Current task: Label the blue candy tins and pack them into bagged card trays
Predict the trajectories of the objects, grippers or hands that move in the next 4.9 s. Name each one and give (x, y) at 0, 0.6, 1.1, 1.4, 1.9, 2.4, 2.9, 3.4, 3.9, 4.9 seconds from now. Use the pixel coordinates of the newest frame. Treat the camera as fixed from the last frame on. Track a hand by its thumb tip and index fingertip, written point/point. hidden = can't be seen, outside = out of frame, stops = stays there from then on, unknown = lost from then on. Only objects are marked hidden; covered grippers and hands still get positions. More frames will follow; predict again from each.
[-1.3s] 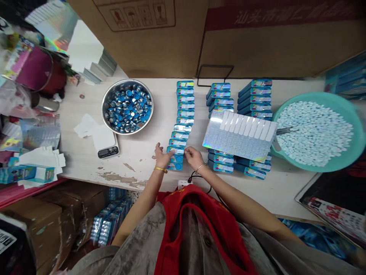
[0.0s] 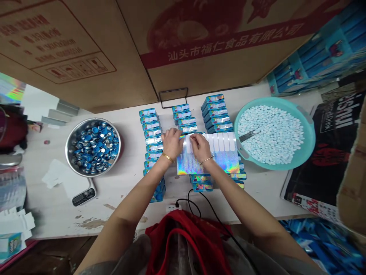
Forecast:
holographic label sticker: (189, 144) (185, 145) (171, 180) (162, 199) (160, 191) (157, 189) hidden hidden hidden (157, 190)
holographic label sticker: hidden hidden hidden hidden hidden hidden (179, 148) (182, 148) (157, 203) (159, 198)
left hand: (183, 139)/(183, 134) (181, 145)/(183, 144) (163, 182)/(158, 183) (155, 199)/(152, 201) (154, 193)/(152, 196) (154, 192)/(143, 184) (174, 143)/(179, 139) (179, 152)/(182, 152) (151, 203)/(146, 204) (155, 200)/(142, 193)
right hand: (192, 138)/(189, 140) (188, 141)/(184, 139) (183, 167)/(177, 166) (166, 197)/(172, 203) (167, 190)/(169, 195) (167, 194)/(166, 197) (183, 144)/(181, 139) (184, 143)/(182, 140) (170, 189)/(170, 190) (168, 198)/(168, 201)

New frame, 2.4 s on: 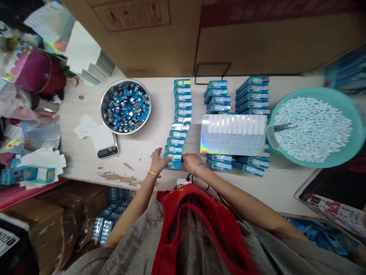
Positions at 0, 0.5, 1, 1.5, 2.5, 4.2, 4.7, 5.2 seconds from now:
holographic label sticker: hidden (206, 120) (208, 121) (180, 160) (174, 164) hidden hidden hidden
left hand: (172, 157)/(161, 148) (202, 114)/(207, 112) (205, 124)/(207, 125) (175, 158)/(169, 160) (171, 165)/(160, 157) outside unknown
right hand: (183, 162)/(181, 164) (212, 117)/(208, 113) (211, 117)/(208, 115) (195, 150)/(190, 155) (183, 166)/(181, 169) unknown

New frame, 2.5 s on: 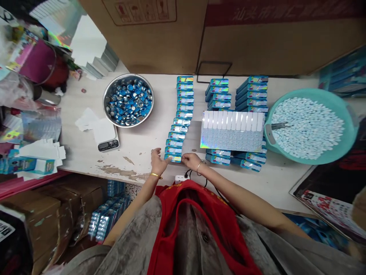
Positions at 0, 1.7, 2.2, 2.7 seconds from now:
left hand: (171, 158)/(160, 150) outside unknown

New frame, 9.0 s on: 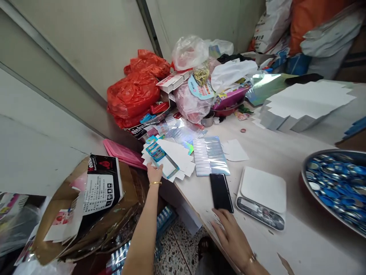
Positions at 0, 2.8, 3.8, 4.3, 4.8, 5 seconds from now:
blue card tray: (162, 160) outside outside outside outside outside
stack of flat white card blanks: (173, 158) outside stops
right hand: (214, 222)/(211, 210) outside outside outside outside outside

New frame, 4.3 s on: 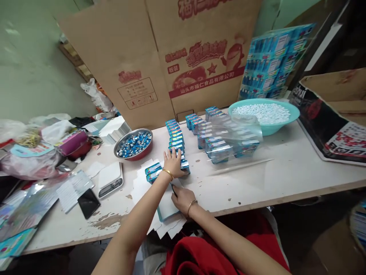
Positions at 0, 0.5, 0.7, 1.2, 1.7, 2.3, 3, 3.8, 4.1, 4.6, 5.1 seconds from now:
blue card tray: (163, 195) (166, 201) (168, 206) (163, 192) (162, 187) (163, 192) (163, 189) (159, 188) stops
bunch of blue candy tins: (180, 164) (180, 163) (163, 184) (164, 189) (163, 186) (160, 187) stops
blue candy tin: (177, 151) (177, 151) (177, 151) (177, 151) (177, 151) (179, 150) (167, 207) (163, 204) stops
left hand: (188, 174)/(180, 150) (184, 175)/(169, 145) (166, 198)/(153, 161) (167, 203)/(164, 177) (161, 202)/(166, 179) (179, 155)/(177, 144) (161, 217)/(165, 201) (188, 204)/(187, 190) (211, 178)/(209, 175) (202, 146)/(201, 151) (220, 180)/(223, 186)
right hand: (173, 194)/(172, 188) (174, 195)/(173, 189) (175, 200)/(174, 189) (179, 206)/(173, 186) (177, 204)/(172, 186) (169, 206)/(172, 182) (176, 214)/(172, 189) (197, 157)/(201, 145) (207, 142)/(205, 143) (215, 163)/(216, 146) (223, 144)/(218, 152)

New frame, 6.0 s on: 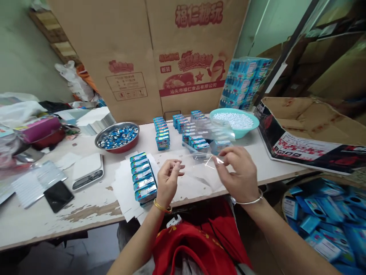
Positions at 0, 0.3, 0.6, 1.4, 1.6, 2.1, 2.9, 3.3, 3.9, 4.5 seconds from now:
single clear plastic bag: (200, 168) (195, 174) (189, 169) (162, 176) (162, 176) (152, 180) (156, 183) (157, 186) (160, 181) (157, 168)
blue card tray: (143, 178) (143, 178) (143, 178) (152, 178) (145, 183) (110, 250) (129, 245) (137, 239) (145, 220) (145, 206)
bunch of blue candy tins: (143, 176) (143, 176) (143, 176) (152, 176) (144, 183) (107, 253) (128, 247) (137, 239) (144, 221) (144, 207)
blue candy tin: (146, 192) (146, 192) (146, 192) (154, 192) (147, 203) outside outside outside (137, 259) (137, 235)
left hand: (181, 163)/(182, 170) (179, 174)/(176, 174) (184, 176)/(183, 165) (144, 171)/(139, 172) (136, 181)/(139, 176) (93, 249)/(105, 237) (116, 238)/(125, 219) (127, 228)/(135, 212) (137, 209)/(143, 196) (139, 180)/(139, 170)
right hand: (214, 159)/(221, 171) (184, 177)/(181, 182) (197, 168)/(202, 181) (159, 188)/(155, 183) (168, 169)/(161, 164) (155, 201)/(144, 193) (164, 190)/(166, 194) (159, 191)/(160, 195) (163, 182)/(158, 184) (165, 178)/(163, 181)

